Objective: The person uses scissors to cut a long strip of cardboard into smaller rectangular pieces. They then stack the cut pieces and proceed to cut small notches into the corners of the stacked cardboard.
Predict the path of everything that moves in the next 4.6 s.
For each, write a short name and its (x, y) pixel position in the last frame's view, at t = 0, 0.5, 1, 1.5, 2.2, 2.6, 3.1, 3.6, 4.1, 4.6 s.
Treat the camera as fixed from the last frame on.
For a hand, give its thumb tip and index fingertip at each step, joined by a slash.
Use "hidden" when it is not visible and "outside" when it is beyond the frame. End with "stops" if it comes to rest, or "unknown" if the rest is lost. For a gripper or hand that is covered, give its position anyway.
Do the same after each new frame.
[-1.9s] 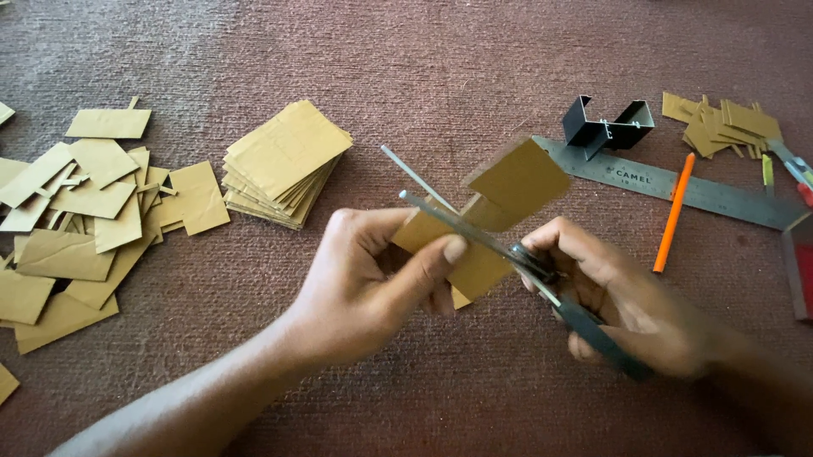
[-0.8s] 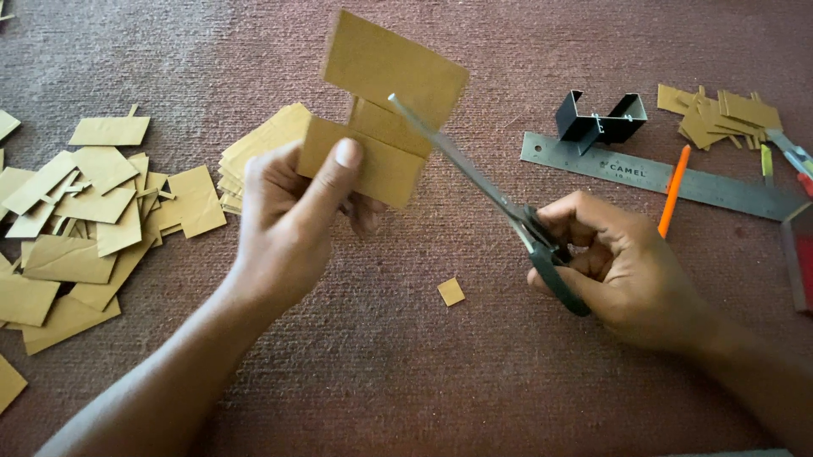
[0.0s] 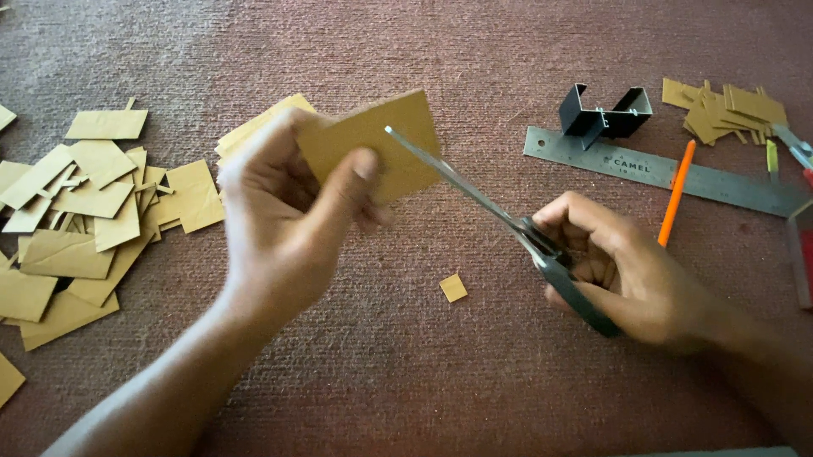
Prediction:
black-handled scissors: (523, 234) (523, 237) (519, 251) (517, 252) (514, 250) (513, 255) (524, 252) (521, 249) (520, 251) (514, 247)
cardboard piece with narrow tab: (372, 146) (427, 195) (425, 203) (427, 205) (419, 195) (442, 210) (420, 191) (426, 201) (426, 201) (419, 199)
left hand: (376, 152)/(355, 165) (429, 220)/(433, 240) (439, 219)/(423, 259) (437, 221)/(420, 263) (431, 212)/(413, 257) (441, 220)/(424, 280) (420, 201)/(418, 257) (428, 212)/(405, 275) (429, 212)/(407, 272) (426, 210)/(405, 266)
right hand: (538, 290)/(532, 257) (546, 301)/(525, 262) (562, 308)/(518, 266) (557, 309)/(520, 266) (541, 303)/(526, 268) (548, 305)/(525, 276) (550, 318)/(521, 271) (560, 311)/(522, 271) (549, 311)/(525, 271) (541, 301)/(526, 269)

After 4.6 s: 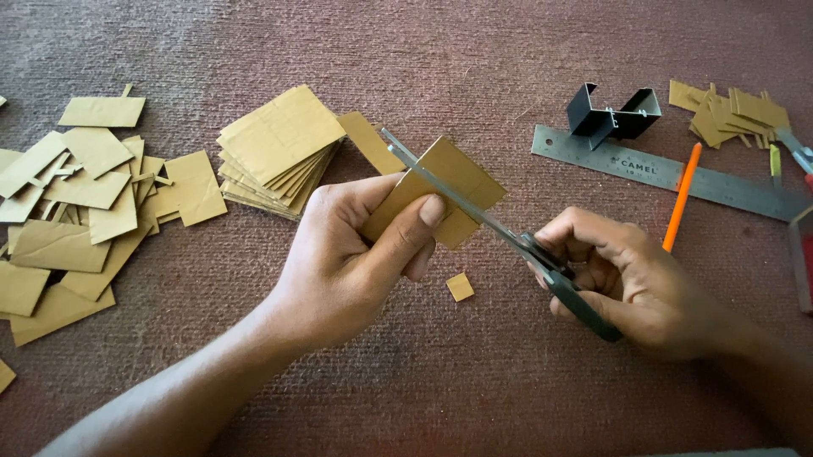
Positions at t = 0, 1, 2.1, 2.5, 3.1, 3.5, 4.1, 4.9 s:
black-handled scissors: (523, 246) (515, 243) (532, 216) (540, 200) (551, 208) (552, 220) (515, 249) (520, 245)
cardboard piece with narrow tab: (434, 196) (452, 223) (457, 231) (394, 159) (376, 148) (404, 106) (445, 150) (440, 149)
left hand: (441, 206)/(417, 264) (478, 254)/(485, 242) (468, 240)/(481, 243) (416, 180)/(408, 180) (416, 187)/(412, 146) (417, 175)/(410, 181) (437, 222)/(448, 228) (438, 218)/(430, 241)
right hand: (551, 301)/(534, 268) (538, 324)/(527, 258) (548, 322)/(536, 233) (562, 278)/(562, 218) (565, 266)/(566, 230) (561, 278)/(556, 245) (565, 313)/(528, 279) (551, 302)/(534, 267)

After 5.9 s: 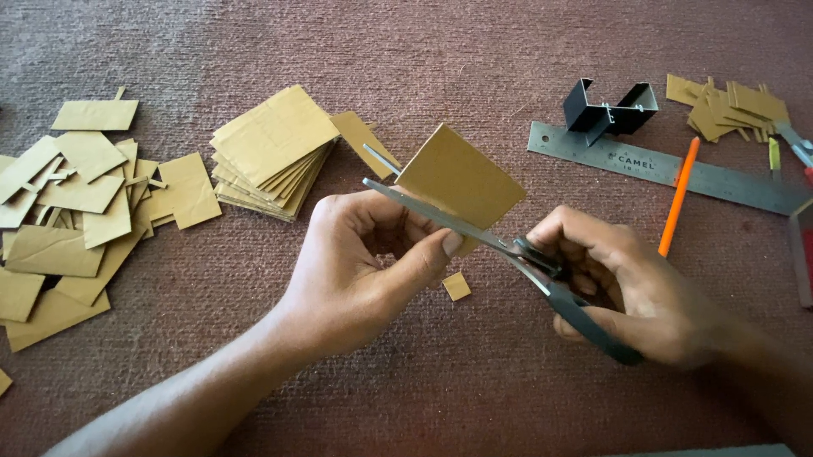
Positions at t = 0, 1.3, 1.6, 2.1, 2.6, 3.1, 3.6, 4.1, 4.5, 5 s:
black-handled scissors: (513, 253) (559, 237) (557, 177) (612, 127) (571, 158) (598, 131) (583, 143) (530, 233) (534, 246) (523, 254)
cardboard piece with narrow tab: (460, 182) (501, 243) (485, 173) (514, 204) stops
narrow rectangular cardboard strip: (363, 141) (363, 141) (363, 141) (363, 141) (377, 152) (482, 234) stops
pencil-marked cardboard card: (277, 135) (277, 135) (277, 135) (277, 135) (277, 135) (277, 135) (328, 105) (515, 170) (474, 172) (464, 181)
left hand: (462, 234)/(419, 271) (380, 205)/(376, 219) (314, 154)/(284, 178) (333, 154)/(324, 75) (359, 156)/(359, 150) (308, 152)/(268, 59) (305, 147)/(269, 35) (456, 190)/(396, 84) (464, 191)/(368, 95) (460, 199)/(364, 94)
right hand: (540, 308)/(529, 281) (622, 294)/(607, 213) (599, 231)/(629, 154) (623, 201)/(706, 108) (608, 219)/(660, 142) (613, 190)/(684, 127) (605, 200)/(653, 138) (538, 294)/(544, 261) (540, 303)/(534, 268) (535, 323)/(527, 283)

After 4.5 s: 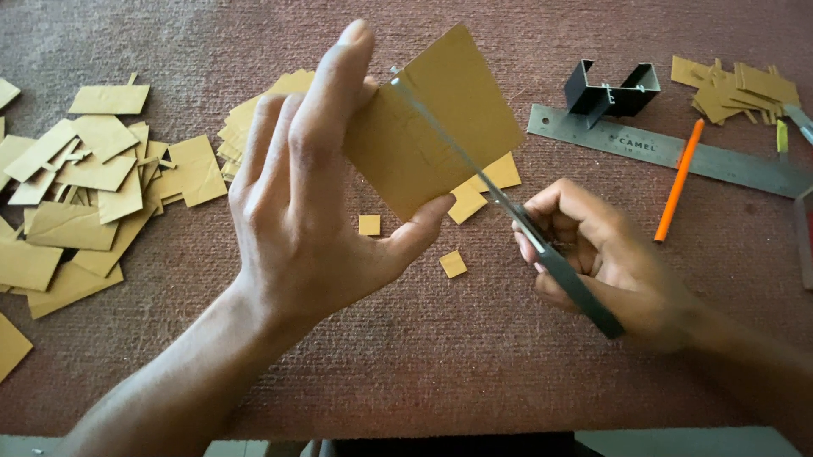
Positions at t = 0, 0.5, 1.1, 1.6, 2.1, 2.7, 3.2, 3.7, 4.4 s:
black-handled scissors: (523, 223) (512, 230) (512, 234) (509, 234) (501, 231) (506, 231) (499, 230) stops
pencil-marked cardboard card: (433, 123) (424, 129) (432, 133) (422, 124) (410, 120) (424, 122) (430, 140) (425, 137) (439, 154)
left hand: (450, 165)/(349, 64) (445, 172)/(345, 63) (472, 178)/(357, 72) (461, 176)/(351, 80) (462, 180)/(347, 78) (412, 167)/(409, 202) (422, 184)/(431, 198) (418, 179)/(413, 209) (434, 192)/(408, 238)
right hand: (528, 278)/(523, 245) (522, 296)/(517, 260) (530, 294)/(516, 265) (524, 293)/(511, 267) (517, 281)/(510, 269) (528, 296)/(509, 260) (523, 306)/(511, 262) (514, 290)/(509, 269) (515, 289)/(506, 274)

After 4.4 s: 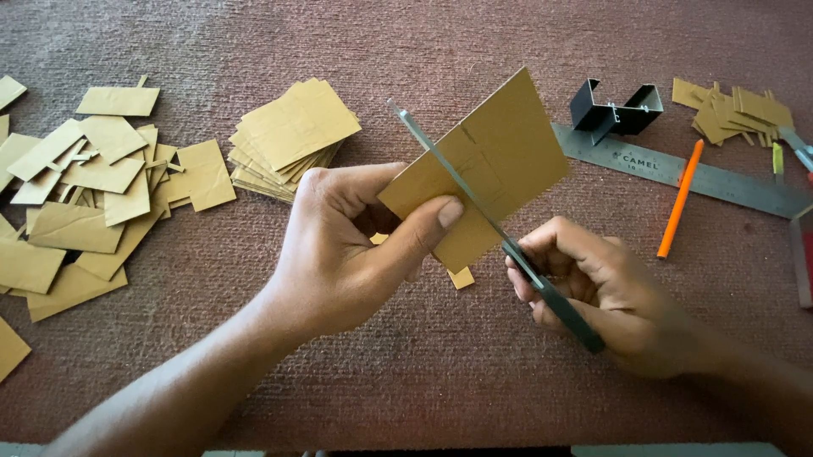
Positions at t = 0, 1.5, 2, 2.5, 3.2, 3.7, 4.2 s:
black-handled scissors: (508, 244) (522, 235) (531, 243) (527, 242) (523, 242) (519, 239) (523, 246)
pencil-marked cardboard card: (475, 170) (358, 100) (387, 139) (446, 204) (445, 208) (439, 203) (440, 202)
left hand: (458, 206)/(430, 249) (382, 131)/(367, 132) (400, 157)/(370, 171) (466, 217)/(468, 214) (464, 218)/(464, 221) (457, 211)/(459, 211) (457, 210)/(459, 194)
right hand: (529, 302)/(518, 287) (535, 301)/(537, 258) (547, 311)/(537, 269) (552, 308)/(533, 273) (553, 306)/(534, 275) (543, 297)/(534, 277) (551, 314)/(533, 277)

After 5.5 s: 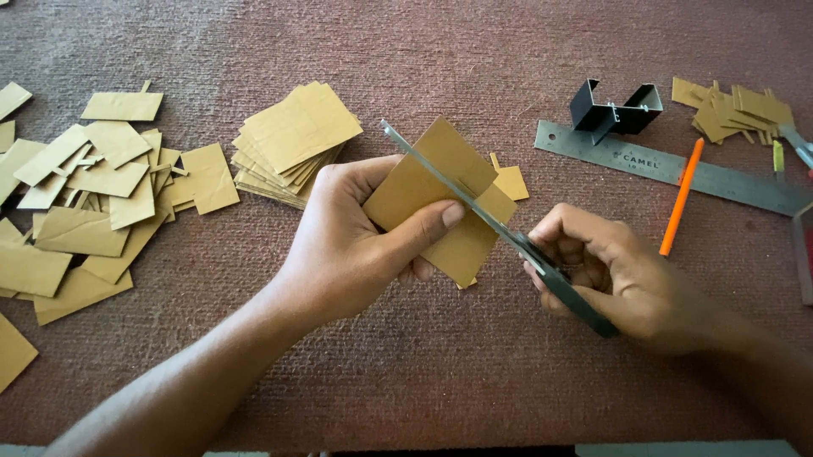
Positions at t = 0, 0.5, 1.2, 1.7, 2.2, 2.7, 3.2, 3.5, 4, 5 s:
black-handled scissors: (518, 241) (524, 227) (548, 204) (546, 227) (557, 226) (553, 228) (549, 226) stops
pencil-marked cardboard card: (440, 202) (448, 183) (479, 137) (374, 63) (442, 141) (449, 151) (453, 156) (449, 154) (444, 151) (388, 110)
left hand: (461, 208)/(464, 193) (466, 281)/(444, 206) (445, 200)/(384, 174) (369, 86)/(351, 84) (426, 164)/(415, 176) (433, 175)/(423, 188) (438, 180)/(424, 197) (434, 179)/(420, 195) (430, 173)/(419, 192) (349, 102)/(334, 103)
right hand: (532, 293)/(533, 275) (547, 281)/(544, 267) (556, 256)/(551, 243) (560, 282)/(574, 255) (577, 276)/(565, 250) (575, 279)/(561, 253) (572, 278)/(563, 256) (569, 269)/(564, 259) (560, 264)/(554, 261) (560, 284)/(561, 258)

